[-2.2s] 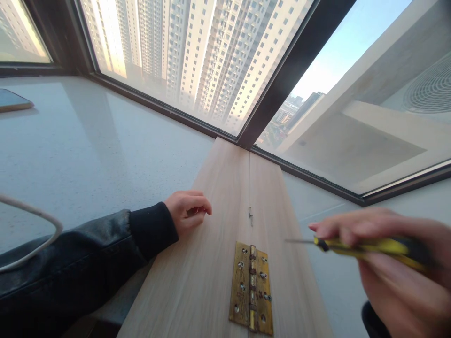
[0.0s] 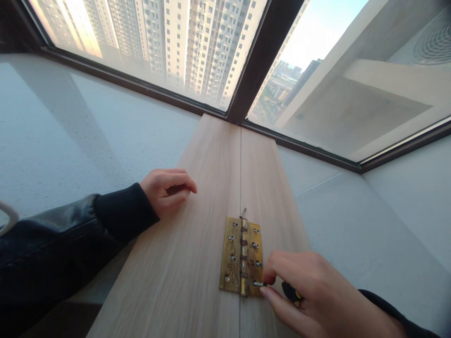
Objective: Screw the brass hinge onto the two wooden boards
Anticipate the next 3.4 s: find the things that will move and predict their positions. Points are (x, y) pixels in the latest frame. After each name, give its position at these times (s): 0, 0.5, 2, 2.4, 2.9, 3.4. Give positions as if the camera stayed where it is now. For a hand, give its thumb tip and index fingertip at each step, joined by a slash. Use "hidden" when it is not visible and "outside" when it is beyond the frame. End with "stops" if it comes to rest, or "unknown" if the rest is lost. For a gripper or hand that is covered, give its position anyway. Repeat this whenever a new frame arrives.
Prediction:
yellow and black screwdriver: (292, 294) (298, 305) (294, 304) (293, 305) (293, 306) (291, 304)
right hand: (272, 283)/(269, 295) (278, 295)/(259, 293) (267, 285)/(257, 287) (266, 281)/(270, 299) (269, 282)/(258, 294) (263, 285)/(278, 303)

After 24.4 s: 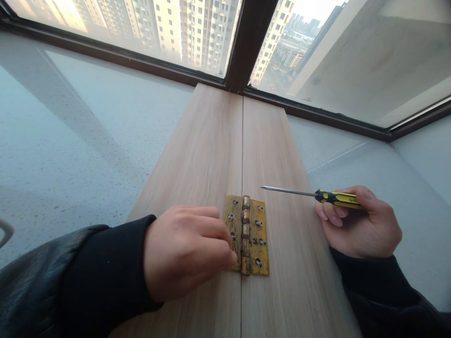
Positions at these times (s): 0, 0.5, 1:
left hand: (227, 253)/(232, 268) (224, 254)/(217, 272) (238, 241)/(234, 257)
right hand: (372, 189)/(348, 201) (362, 190)/(347, 201) (360, 189)/(346, 200)

